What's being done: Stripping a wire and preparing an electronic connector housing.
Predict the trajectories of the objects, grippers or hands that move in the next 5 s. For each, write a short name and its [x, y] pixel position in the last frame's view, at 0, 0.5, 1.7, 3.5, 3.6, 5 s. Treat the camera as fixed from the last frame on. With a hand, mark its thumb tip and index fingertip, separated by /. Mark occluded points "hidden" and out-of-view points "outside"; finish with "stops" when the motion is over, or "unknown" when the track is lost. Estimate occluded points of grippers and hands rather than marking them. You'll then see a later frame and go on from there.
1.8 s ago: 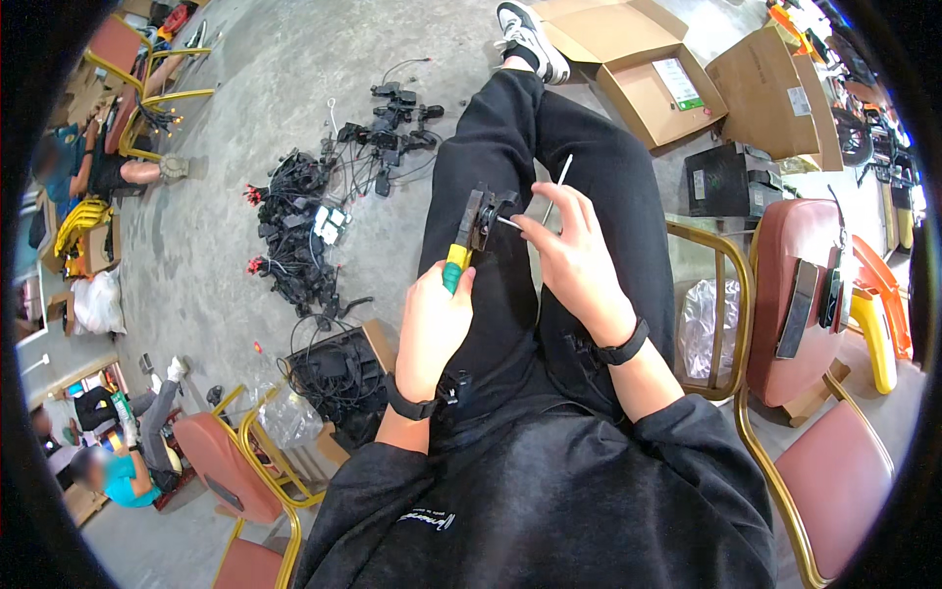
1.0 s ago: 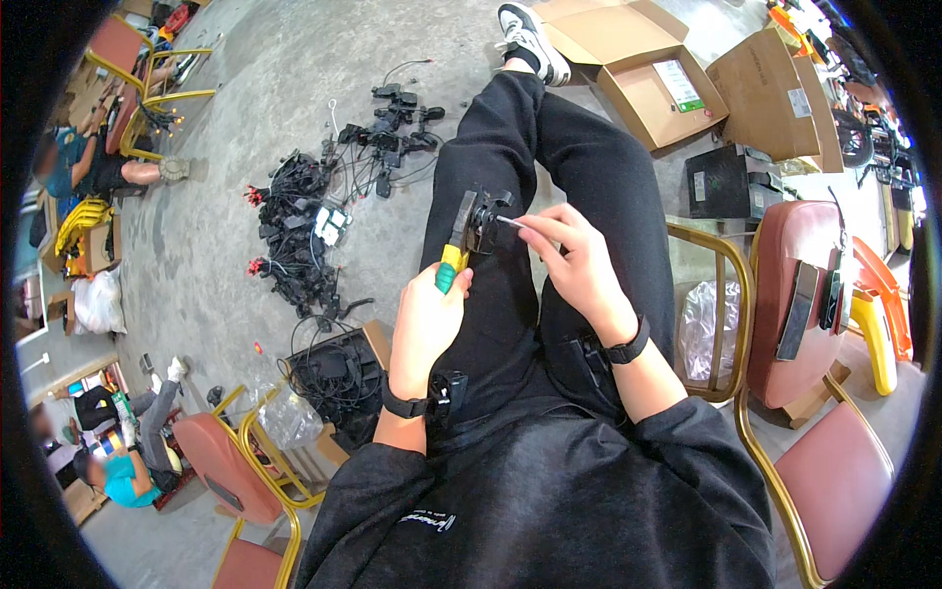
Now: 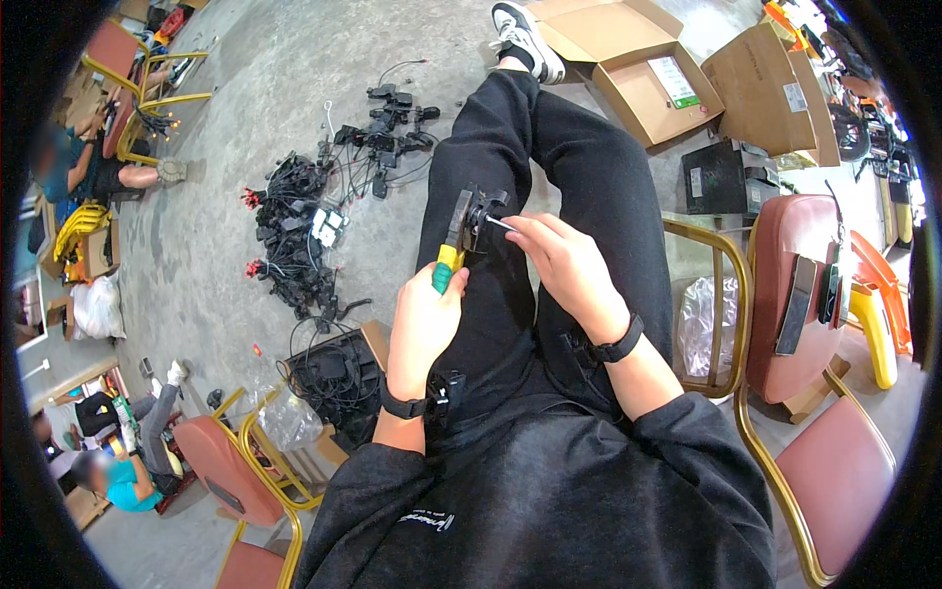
silver hex key: [509, 227] [511, 224] [516, 230] [533, 234] [533, 234] [527, 253]
right hand: [514, 241]/[510, 225] [519, 240]/[513, 225] [515, 233]/[505, 232] [513, 247]/[513, 232] [513, 247]/[513, 232] [522, 223]/[499, 241]

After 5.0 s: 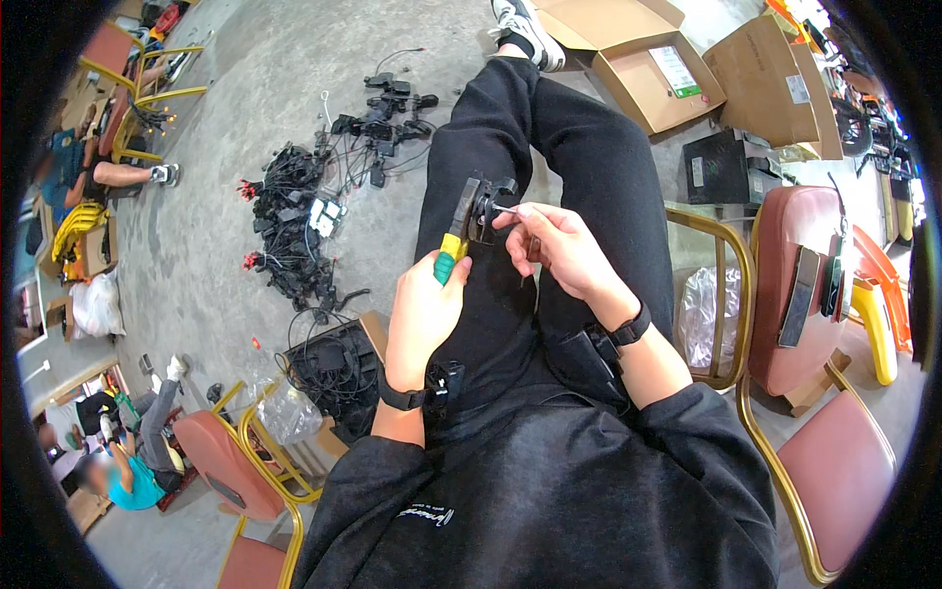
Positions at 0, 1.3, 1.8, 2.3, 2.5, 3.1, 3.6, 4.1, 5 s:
silver hex key: [528, 240] [519, 212] [507, 218] [509, 216] [509, 218] [504, 218] [508, 216] [534, 252] [506, 214]
right hand: [522, 209]/[499, 228] [522, 215]/[507, 237] [512, 230]/[510, 228] [515, 229]/[518, 222] [513, 233]/[516, 228] [511, 227]/[506, 235] [512, 233]/[516, 229] [527, 210]/[510, 241] [513, 222]/[508, 231]

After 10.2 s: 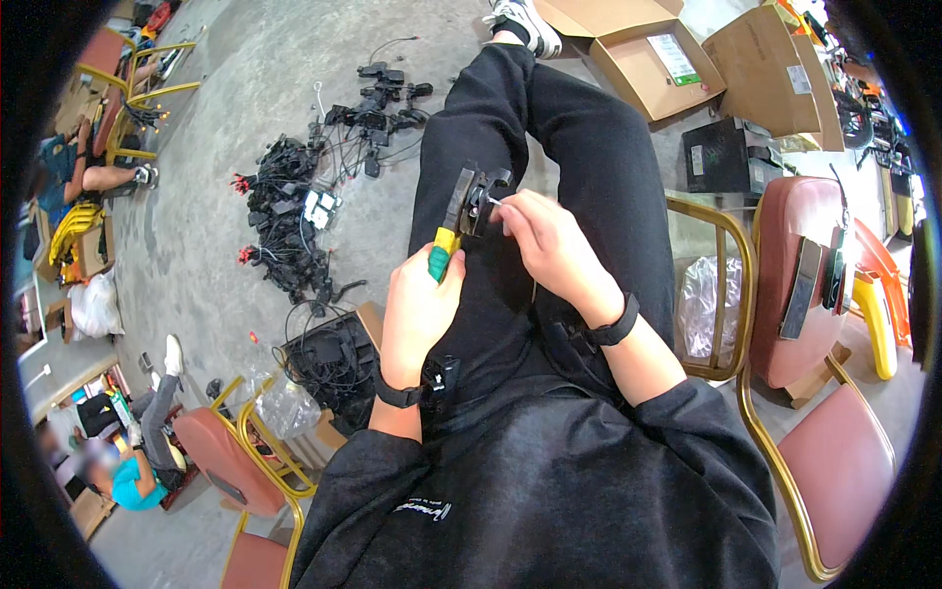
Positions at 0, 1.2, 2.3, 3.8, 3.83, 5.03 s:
silver hex key: [499, 203] [523, 237] [520, 223] [518, 215] [519, 215] [527, 208]
right hand: [501, 218]/[504, 216] [512, 200]/[497, 227] [501, 212]/[492, 213] [507, 205]/[494, 226] [504, 209]/[494, 225] [506, 221]/[507, 215]

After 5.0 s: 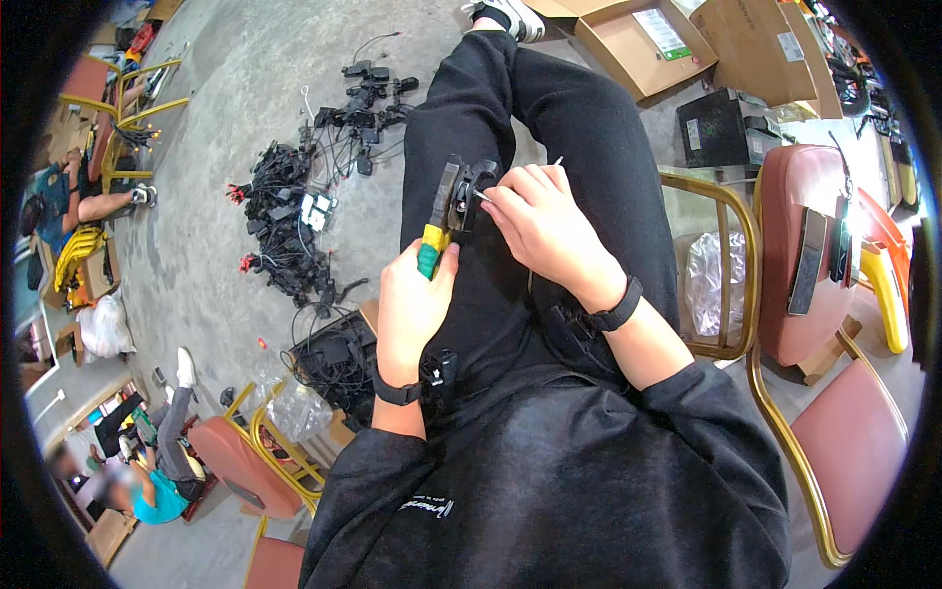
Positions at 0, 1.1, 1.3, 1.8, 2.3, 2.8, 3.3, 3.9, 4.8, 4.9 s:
silver hex key: [515, 194] [489, 199] [513, 240] [482, 197] [514, 232] [492, 203] [516, 239] [512, 234] [523, 236] [525, 234]
right hand: [494, 209]/[496, 203] [490, 212]/[493, 207] [497, 193]/[486, 227] [491, 212]/[495, 206] [494, 189]/[486, 221] [492, 205]/[490, 214] [498, 190]/[485, 225] [498, 195]/[486, 218] [507, 185]/[496, 215] [510, 185]/[498, 216]

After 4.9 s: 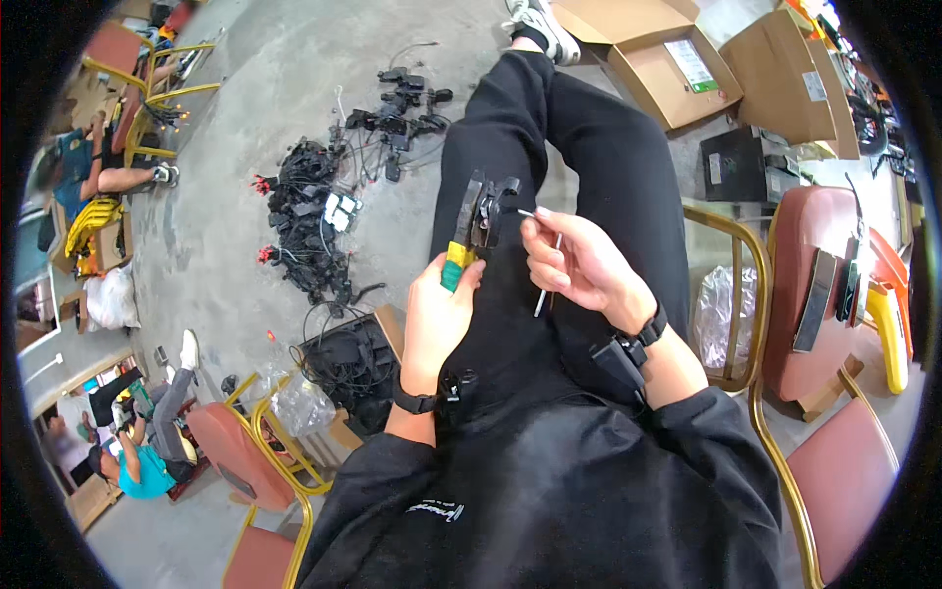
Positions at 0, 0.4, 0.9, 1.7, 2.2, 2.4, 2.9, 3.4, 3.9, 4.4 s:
yellow and green pliers: [459, 252] [348, 220] [344, 165] [341, 309] [361, 309] [391, 294] [459, 258] [494, 260] [503, 264] [503, 272]
silver hex key: [553, 256] [642, 274] [726, 337] [637, 247] [663, 236] [679, 229] [723, 210] [568, 288] [534, 213] [549, 225]
black plastic clamp housing with wire: [496, 208] [349, 183] hidden hidden hidden hidden hidden hidden hidden hidden
black plastic clamp housing with wire: hidden hidden hidden [617, 274] [613, 273] [612, 262] [722, 232] [575, 237] [546, 252] [544, 267]
left hand: [478, 260]/[469, 265] [364, 217]/[368, 225] [331, 159]/[331, 163] [350, 321]/[343, 276] [372, 328]/[366, 289] [408, 313]/[401, 270] [468, 280]/[472, 239] [503, 267]/[500, 231] [505, 261]/[501, 232] [505, 281]/[503, 236]
right hand: [544, 208]/[530, 236] [652, 241]/[632, 270] [735, 324]/[717, 324] [631, 252]/[633, 248] [610, 275]/[611, 274] [608, 260]/[620, 265] [721, 223]/[717, 214] [598, 238]/[573, 223] [561, 257]/[545, 228] [551, 280]/[544, 238]

